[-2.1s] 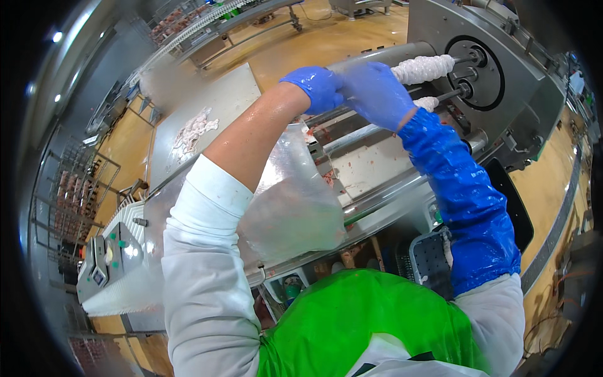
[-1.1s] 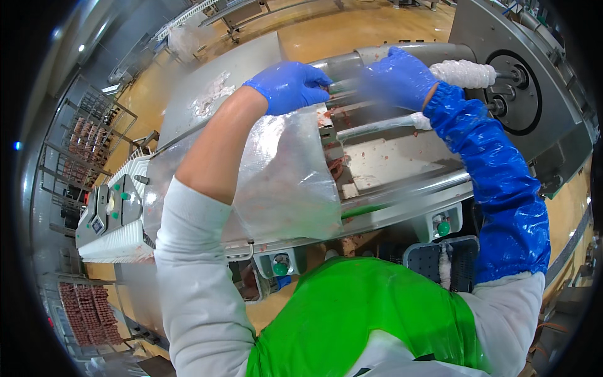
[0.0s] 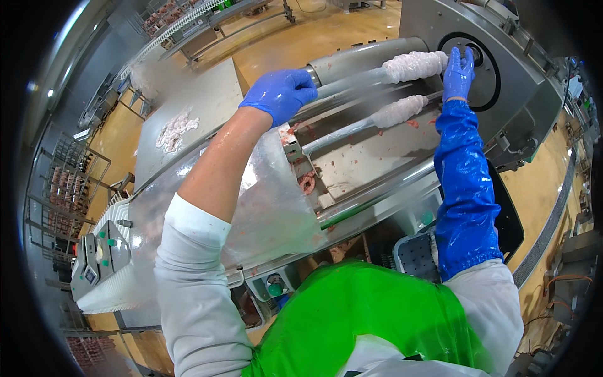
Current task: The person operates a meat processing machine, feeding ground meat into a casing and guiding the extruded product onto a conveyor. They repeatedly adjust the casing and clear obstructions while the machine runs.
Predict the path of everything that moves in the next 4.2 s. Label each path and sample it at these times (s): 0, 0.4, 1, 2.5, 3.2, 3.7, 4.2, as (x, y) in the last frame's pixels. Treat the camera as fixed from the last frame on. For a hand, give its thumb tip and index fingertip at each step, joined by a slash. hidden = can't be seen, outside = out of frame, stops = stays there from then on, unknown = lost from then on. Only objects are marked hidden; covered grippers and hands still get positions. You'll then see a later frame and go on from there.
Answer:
large white bunched sausage casing: (415, 66) (370, 76) (410, 66) (422, 62) stops
small white bunched sausage casing: (399, 110) (399, 110) (399, 110) (399, 110) (399, 110) (400, 118) (386, 114)
left hand: (311, 91)/(305, 91) (306, 87)/(301, 89) (272, 114)/(270, 113) (225, 144)/(224, 116) (323, 262)/(327, 235) (272, 249)/(271, 222) (243, 237)/(243, 214)
right hand: (447, 50)/(454, 47) (406, 49)/(399, 48) (365, 77)/(358, 72) (361, 118)/(357, 98) (397, 117)/(395, 116) (346, 152)/(342, 156) (392, 100)/(395, 99)

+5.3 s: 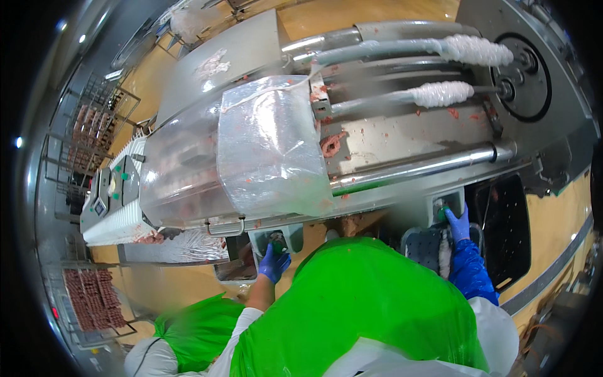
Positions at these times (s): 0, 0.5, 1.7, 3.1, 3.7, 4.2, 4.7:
large white bunched sausage casing: (475, 51) (475, 51) (475, 51) (475, 51) (436, 90) (434, 93) (434, 88)
left hand: (268, 247)/(284, 248) (278, 249)/(283, 249) (273, 245)/(281, 246) (284, 237)/(299, 242) (281, 240)/(291, 241) (280, 243)/(291, 244) (280, 240)/(292, 246)
right hand: (446, 212)/(461, 199) (444, 216)/(457, 205) (445, 214)/(457, 204) (414, 209)/(419, 194) (400, 98)/(400, 103) (382, 106)/(380, 108) (397, 110)/(394, 108)

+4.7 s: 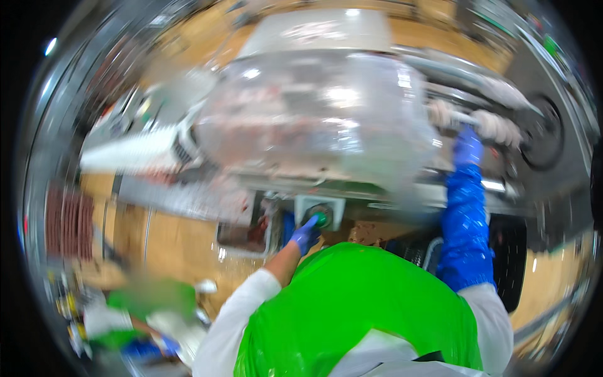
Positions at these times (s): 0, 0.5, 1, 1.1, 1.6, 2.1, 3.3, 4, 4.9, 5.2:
large white bunched sausage casing: (490, 125) (495, 128) (481, 123) (486, 126) (470, 122) (466, 120) (457, 122) (449, 116) (456, 117) (456, 117)
right hand: (457, 133)/(455, 131) (472, 124)/(476, 132) (465, 136)/(464, 137) (478, 138)/(478, 142) (475, 128)/(477, 135) (454, 126)/(456, 131) (483, 136)/(480, 137) (482, 134)/(483, 137) (450, 127)/(452, 133) (440, 126)/(441, 128)

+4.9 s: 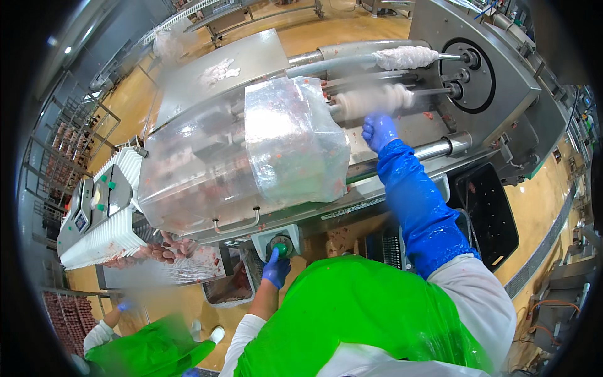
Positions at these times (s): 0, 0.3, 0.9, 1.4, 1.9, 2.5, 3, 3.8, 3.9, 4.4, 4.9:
long thin strip of casing: hidden hidden hidden hidden hidden (327, 80) (298, 96) (254, 123) stops
left hand: (273, 253)/(287, 255) (275, 249)/(288, 255) (279, 250)/(287, 259) (276, 249)/(290, 256) (273, 250)/(294, 257) (279, 250)/(290, 255) (265, 260)/(278, 248) (228, 182)/(221, 157) (230, 171)/(222, 147) (224, 164)/(221, 152) (184, 140)/(184, 133)
right hand: (370, 113)/(374, 118) (359, 117)/(361, 118) (373, 124)/(364, 118) (414, 171)/(410, 173) (442, 182)/(441, 183) (328, 79)/(326, 80) (164, 78)/(168, 74) (393, 127)/(382, 122) (379, 130)/(370, 122) (360, 117)/(358, 115) (406, 149)/(398, 142)

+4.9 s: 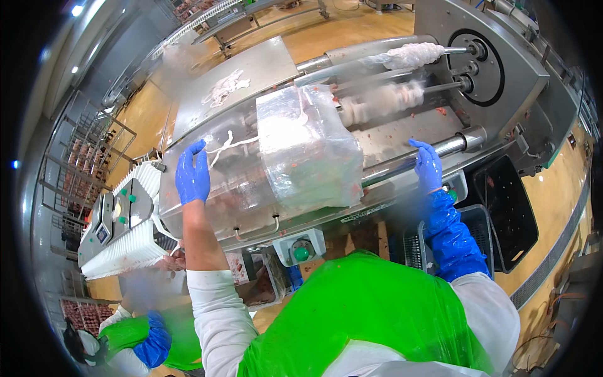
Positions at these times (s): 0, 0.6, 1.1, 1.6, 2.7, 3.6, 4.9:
large white bunched sausage casing: (382, 102) (382, 102) (376, 104) (373, 104) (363, 108) stops
left hand: (200, 153)/(200, 147) (206, 153)/(205, 151) (208, 151)/(206, 151) (207, 152)/(206, 151) (209, 155)/(207, 153) (206, 148)/(205, 146) (211, 140)/(213, 137)
right hand: (421, 149)/(413, 142) (411, 130)/(406, 123) (408, 105)/(407, 109) (376, 111)/(380, 115) (404, 124)/(397, 113) (395, 142)/(389, 131) (452, 183)/(457, 167)

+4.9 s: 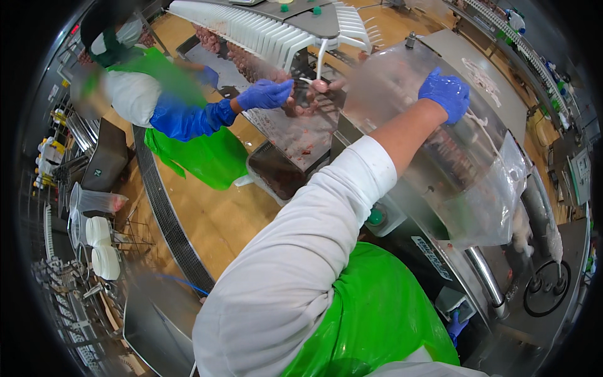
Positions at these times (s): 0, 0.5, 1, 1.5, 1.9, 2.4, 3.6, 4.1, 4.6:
large white bunched sausage casing: (521, 229) (521, 229) (521, 229) (521, 229) (521, 229) (521, 229) (507, 222) (502, 224) hidden
left hand: (466, 98)/(462, 96) (446, 91)/(442, 86) (450, 95)/(446, 89) (448, 90)/(441, 85) (451, 94)/(446, 91) (452, 96)/(448, 93) (449, 93)/(445, 90) stops
right hand: (457, 313)/(468, 311) (445, 312)/(459, 316) (448, 313)/(461, 314) (445, 313)/(458, 321) (439, 303)/(450, 311) (444, 304)/(447, 308) (509, 227)/(507, 229) (512, 258)/(512, 261) (506, 254)/(510, 247)

